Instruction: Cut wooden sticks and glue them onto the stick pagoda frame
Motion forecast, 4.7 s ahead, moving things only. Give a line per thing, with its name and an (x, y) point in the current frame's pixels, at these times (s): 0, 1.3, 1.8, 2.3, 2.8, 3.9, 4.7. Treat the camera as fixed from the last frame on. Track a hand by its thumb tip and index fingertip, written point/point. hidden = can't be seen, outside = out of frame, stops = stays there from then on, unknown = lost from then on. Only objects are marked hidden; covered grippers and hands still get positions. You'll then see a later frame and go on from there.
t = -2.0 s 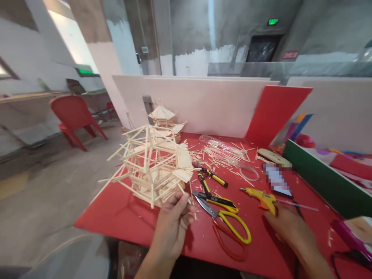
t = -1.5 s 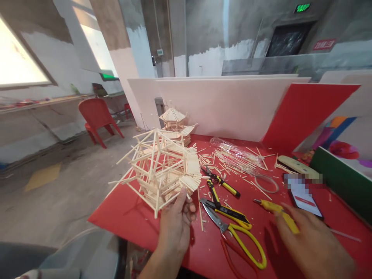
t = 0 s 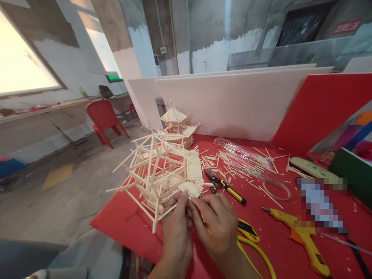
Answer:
yellow hot glue gun: (299, 229) hidden (298, 228) (259, 214) (177, 196) (181, 194) (181, 197)
short wooden stick: (186, 192) (178, 197) (171, 200) (170, 202) (169, 205) stops
left hand: (189, 191)/(185, 200) (181, 195)/(178, 200) (173, 200)/(171, 205) (171, 201)/(171, 204) (168, 204)/(168, 202) (167, 204)/(168, 206) (165, 206)/(168, 203)

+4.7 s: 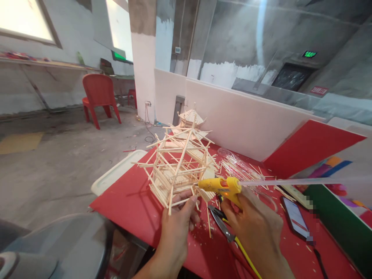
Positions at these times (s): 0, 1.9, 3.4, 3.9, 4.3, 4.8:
yellow hot glue gun: (226, 188) (327, 250) stops
short wooden stick: (196, 198) (201, 192) stops
left hand: (197, 195)/(193, 194) (202, 188)/(197, 195) stops
right hand: (229, 196)/(233, 199) (273, 225)/(272, 216) (209, 205)/(208, 198) (209, 203)/(212, 199) stops

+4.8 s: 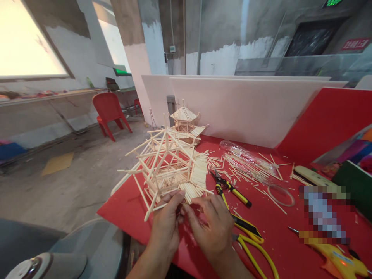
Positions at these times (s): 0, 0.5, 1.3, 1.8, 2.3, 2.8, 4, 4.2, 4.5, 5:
long wooden stick: hidden hidden hidden hidden hidden hidden (207, 205) (204, 211) (212, 219) (217, 210)
left hand: (186, 192)/(180, 195) (186, 191)/(181, 197) (185, 191)/(180, 195) (186, 191)/(181, 195) (186, 190)/(182, 194) (185, 189)/(181, 194) (197, 225)/(198, 229) (192, 225)/(191, 229) (200, 221)/(198, 219) (222, 220)/(220, 216)
right hand: (190, 206)/(193, 202) (193, 207)/(190, 202) (193, 208)/(189, 203) (194, 207)/(194, 199) (195, 207)/(191, 203) (196, 211)/(193, 205) (213, 233)/(209, 230) (213, 235)/(208, 232) (217, 252)/(214, 252) (231, 248)/(234, 269)

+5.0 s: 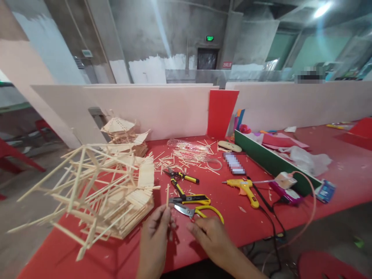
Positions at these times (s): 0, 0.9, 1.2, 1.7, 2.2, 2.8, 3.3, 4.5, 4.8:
yellow hot glue gun: (244, 188) (244, 188) (244, 188) (247, 188) (214, 180) (231, 184) (229, 188) stops
long wooden stick: (168, 203) (179, 194) (181, 192) (179, 221) (150, 262) (153, 246) (150, 237) (147, 229) (161, 232)
right hand: (188, 226)/(195, 242) (229, 154)/(230, 150) (233, 151)/(234, 146) (247, 197)/(250, 197) (213, 199)/(216, 197) (234, 193)/(235, 194) (165, 253)/(160, 220) (163, 242)/(145, 232) (161, 230)/(142, 237)

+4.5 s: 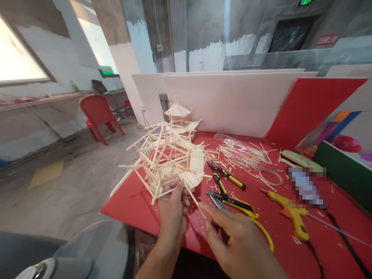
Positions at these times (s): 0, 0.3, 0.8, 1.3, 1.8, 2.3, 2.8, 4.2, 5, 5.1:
long wooden stick: (198, 205) (210, 214) (211, 214) (209, 219) (209, 218) (209, 218) (214, 220) (207, 219) (209, 216) (209, 216)
right hand: (212, 224)/(197, 206) (215, 214)/(195, 209) (201, 209)/(193, 194) (196, 199)/(196, 195) (196, 198)/(196, 195) (195, 198)/(194, 194) (195, 198)/(195, 192) (193, 194)/(193, 189) stops

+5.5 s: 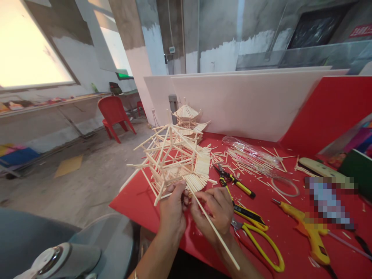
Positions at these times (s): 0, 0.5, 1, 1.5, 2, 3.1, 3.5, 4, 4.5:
long wooden stick: (212, 224) (211, 224) (211, 225) (210, 225) (211, 225) (257, 233) (250, 218) (238, 188) (232, 183)
left hand: (187, 181)/(184, 188) (187, 181)/(185, 188) (187, 181)/(184, 188) (187, 182)/(185, 189) (187, 181)/(185, 188) (218, 238)/(230, 238) (228, 226)/(233, 237) (227, 206)/(228, 209) (225, 203)/(224, 207)
right hand: (197, 197)/(195, 196) (197, 197)/(196, 196) (197, 197)/(196, 196) (197, 198)/(195, 197) (197, 198)/(195, 196) (228, 237)/(224, 240) (237, 230)/(230, 225) unknown

